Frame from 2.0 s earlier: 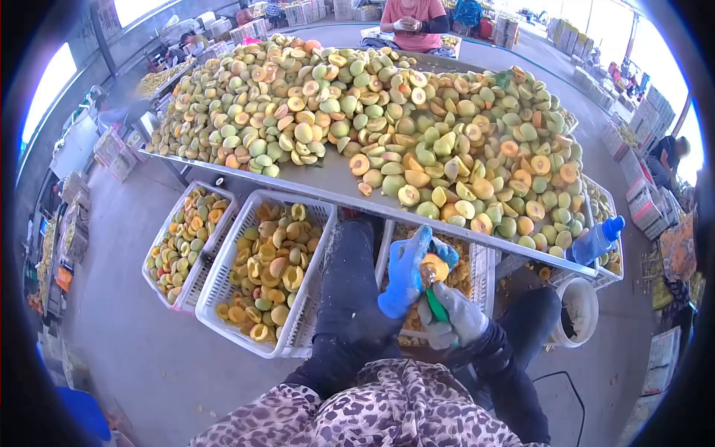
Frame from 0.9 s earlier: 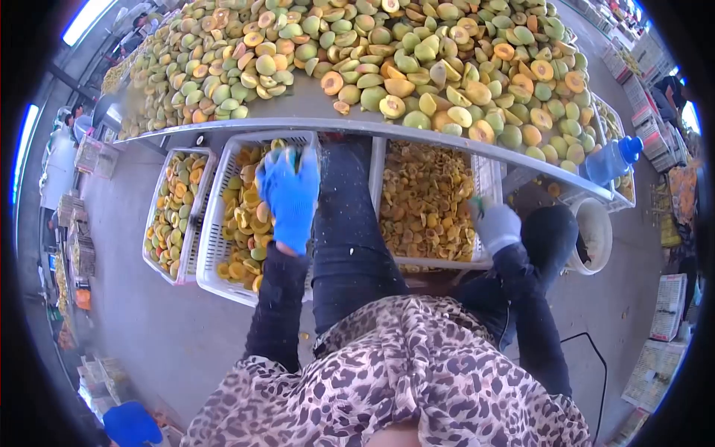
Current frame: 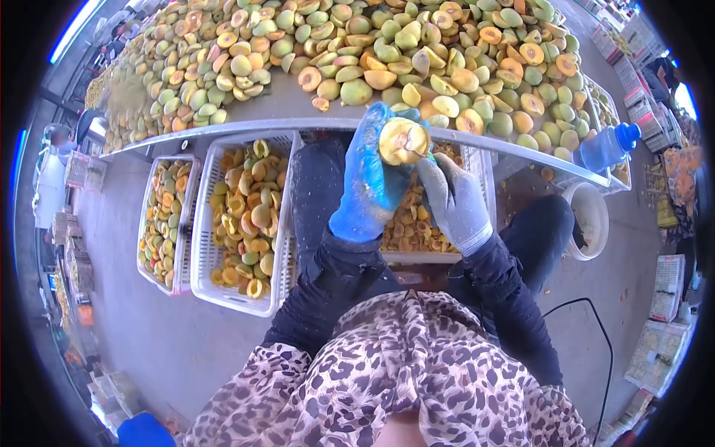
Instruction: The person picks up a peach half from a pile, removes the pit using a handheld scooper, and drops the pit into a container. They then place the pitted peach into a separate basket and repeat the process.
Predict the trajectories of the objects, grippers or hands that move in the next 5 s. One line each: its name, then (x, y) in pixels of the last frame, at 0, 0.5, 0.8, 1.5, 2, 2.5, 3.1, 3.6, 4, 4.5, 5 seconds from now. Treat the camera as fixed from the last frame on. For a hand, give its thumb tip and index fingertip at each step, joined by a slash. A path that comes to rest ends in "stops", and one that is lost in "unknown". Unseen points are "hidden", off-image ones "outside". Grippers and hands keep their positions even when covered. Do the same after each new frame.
green-handled pit scooper: (426, 156) (426, 200) (431, 205) (430, 239) (446, 237) (452, 233) (442, 188) (438, 203) (427, 213) (416, 158) (431, 179)
yellow-green peach half: (402, 141) (407, 183) (412, 185) (410, 195) (426, 197) (440, 189) (416, 190) (341, 98) hidden hidden hidden
large yellow peach half: (309, 78) (309, 78) (309, 78) (309, 78) (309, 78) (309, 78) (309, 78) (309, 78) (345, 72) (393, 137) (408, 157)
left hand: (381, 115)/(396, 108) (372, 137)/(417, 153) (369, 134)/(425, 154) (388, 148)/(426, 179) (411, 187)/(442, 143) (435, 149)/(460, 169) (403, 163)/(408, 154) (341, 107)/(334, 91) (370, 95)/(353, 73) (394, 122)/(397, 110) (394, 139)/(408, 115)
right hand: (423, 165)/(423, 170) (419, 208)/(416, 211) (422, 213)/(423, 205) (424, 216)/(428, 250) (450, 206)/(449, 262) (448, 209)/(444, 255) (434, 194)/(452, 196) (430, 206)/(444, 203) (422, 220)/(436, 215) (404, 167)/(419, 168) (421, 189)/(425, 190)

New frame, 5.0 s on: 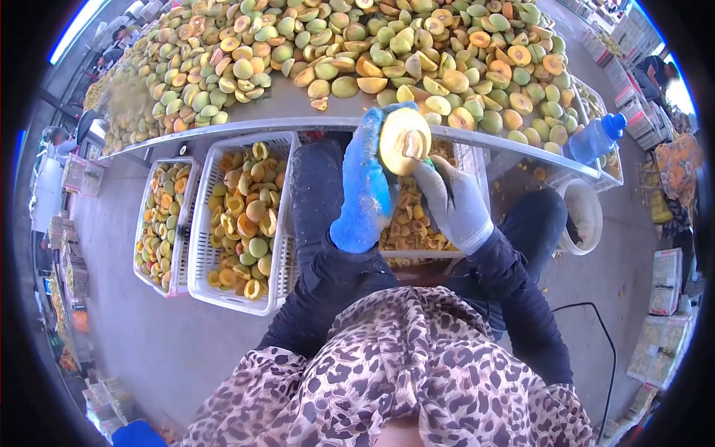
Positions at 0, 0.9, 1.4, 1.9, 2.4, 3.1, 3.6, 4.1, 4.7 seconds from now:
green-handled pit scooper: (426, 162) (417, 198) (430, 213) (436, 215) (450, 176) (425, 175) (449, 194) (439, 191) (434, 164)
large yellow peach half: (404, 141) (405, 149) (420, 163) (402, 148) (382, 160) (399, 220) hidden hidden hidden
large orange peach half: (372, 84) (372, 84) (372, 84) (372, 84) (372, 84) (372, 84) (372, 84) (376, 79) (419, 144)
left hand: (392, 121)/(403, 104) (386, 108)/(424, 123) (412, 128)/(435, 135) (370, 119)/(399, 114) (350, 142)/(382, 136) (416, 224)/(420, 208) (280, 159)/(275, 146) (378, 76)/(376, 73) (422, 130)/(417, 112)
right hand: (417, 170)/(421, 173) (407, 180)/(405, 206) (417, 185)/(429, 226) (438, 187)/(439, 235) (441, 183)/(453, 185) (436, 180)/(451, 174) (445, 195)/(455, 195) (432, 193)/(443, 192) (425, 170)/(435, 177)

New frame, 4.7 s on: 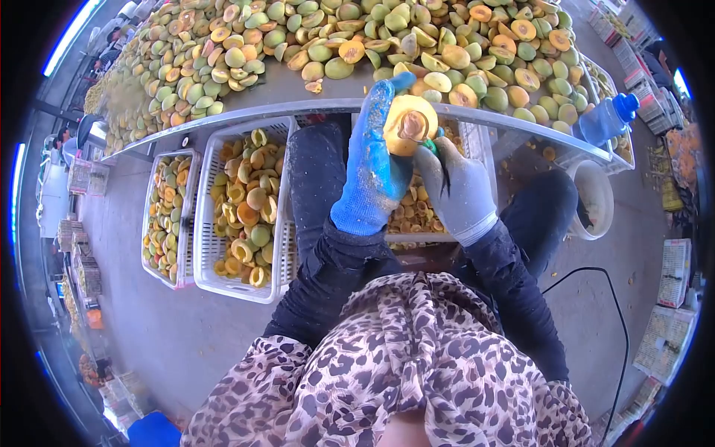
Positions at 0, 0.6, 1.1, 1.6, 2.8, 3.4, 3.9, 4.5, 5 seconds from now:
green-handled pit scooper: (429, 145) (433, 158) (431, 167) (423, 181) (436, 156) (461, 172) (433, 189) (412, 135) (436, 133)
large orange peach half: (410, 124) (407, 136) (407, 153) (403, 166) (391, 151) (249, 179) hidden hidden hidden
yellow peach half: hidden hidden hidden hidden hidden hidden hidden (389, 118) (395, 152)
left hand: (412, 109)/(407, 89) (400, 116)/(407, 84) (411, 123)/(426, 117) (410, 145)/(415, 128) (409, 160)/(384, 126) (264, 160)/(259, 156) (405, 86)/(382, 73) (392, 97)/(396, 91) (414, 142)/(422, 124)
right hand: (418, 152)/(432, 159) (426, 168)/(420, 170) (424, 174)/(423, 180) (412, 190)/(415, 189) (431, 161)/(446, 164) (455, 172)/(469, 176) (429, 190)/(441, 192) (405, 143)/(419, 148) (415, 144)/(428, 130)

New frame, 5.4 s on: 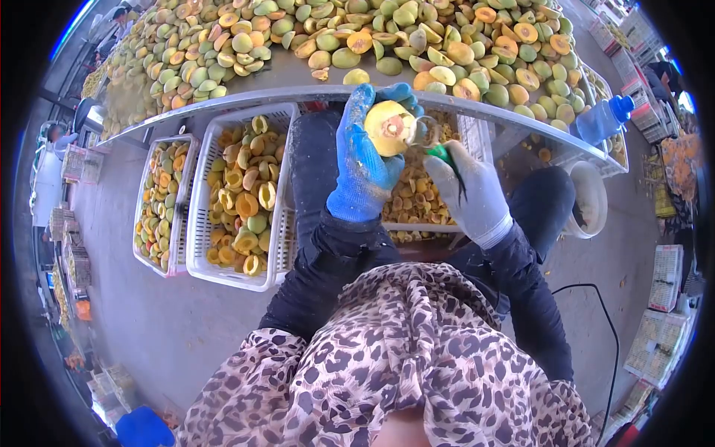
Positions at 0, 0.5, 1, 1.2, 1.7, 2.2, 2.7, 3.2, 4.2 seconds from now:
green-handled pit scooper: (437, 152) (430, 155) (430, 165) (440, 193) (447, 195) (442, 178) (427, 139) (458, 162) (408, 116)
yellow peach half: (390, 127) (401, 139) (415, 142) (423, 141) (434, 150) (378, 115) (398, 147) hidden hidden
small yellow-green peach half: (356, 78) (356, 78) (356, 78) (356, 78) (356, 78) (356, 78) (356, 78) (356, 78) (386, 100)
left hand: (371, 97)/(394, 92) (367, 90)/(417, 100) (377, 91)/(423, 106) (392, 92)/(438, 111) (425, 104)/(449, 137) (343, 99)/(373, 83) (392, 125)/(410, 122) (277, 154)/(273, 150) (363, 68)/(404, 83)
right hand: (431, 160)/(441, 161) (426, 165)/(433, 165) (428, 168)/(427, 193) (436, 164)/(427, 205) (445, 164)/(451, 217) (445, 160)/(442, 182) (426, 149)/(442, 143) (449, 161)/(465, 165) (403, 125)/(420, 122)

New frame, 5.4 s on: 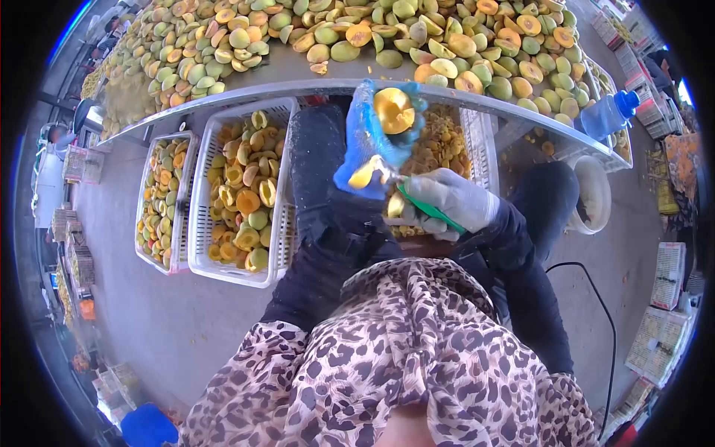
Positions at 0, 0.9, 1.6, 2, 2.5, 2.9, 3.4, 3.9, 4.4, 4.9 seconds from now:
green-handled pit scooper: (416, 199) (427, 159) (406, 119) (417, 161) (412, 155) (412, 175) (428, 182) (436, 137) (472, 155) (447, 172)
small orange peach half: (318, 54) (319, 51) (388, 105) (400, 146) (397, 139) (401, 151) (411, 141) (407, 139) (276, 167) hidden
left hand: (364, 82)/(406, 87) (322, 49)/(308, 38) (372, 73)/(395, 79) (394, 131)/(405, 93) (383, 104)/(412, 111) (388, 103)/(427, 129) (388, 97)/(426, 119) (385, 111)/(398, 112) (256, 155)/(266, 151) (314, 256)/(314, 248)
right hand: (415, 171)/(421, 206) (424, 159)/(435, 166) (402, 128)/(418, 131) (416, 170)/(430, 165) (407, 170)/(405, 172) (410, 174)/(426, 208) (425, 156)/(424, 202) (431, 144)/(449, 146) (461, 155)/(474, 159) (437, 178)/(451, 179)

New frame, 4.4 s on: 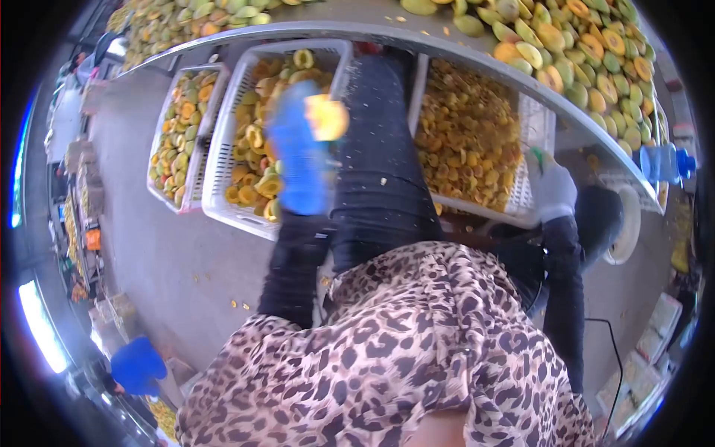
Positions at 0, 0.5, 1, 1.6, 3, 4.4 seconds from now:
green-handled pit scooper: (537, 155) (509, 166) (506, 196) (483, 177) (501, 137) (555, 107)
left hand: (305, 101)/(318, 97) (343, 218)/(344, 209) unknown
right hand: (528, 152)/(536, 159) (499, 170)/(511, 174) (496, 199)/(507, 198) (472, 181)/(483, 177) (493, 141)/(501, 137) (544, 113)/(544, 124)

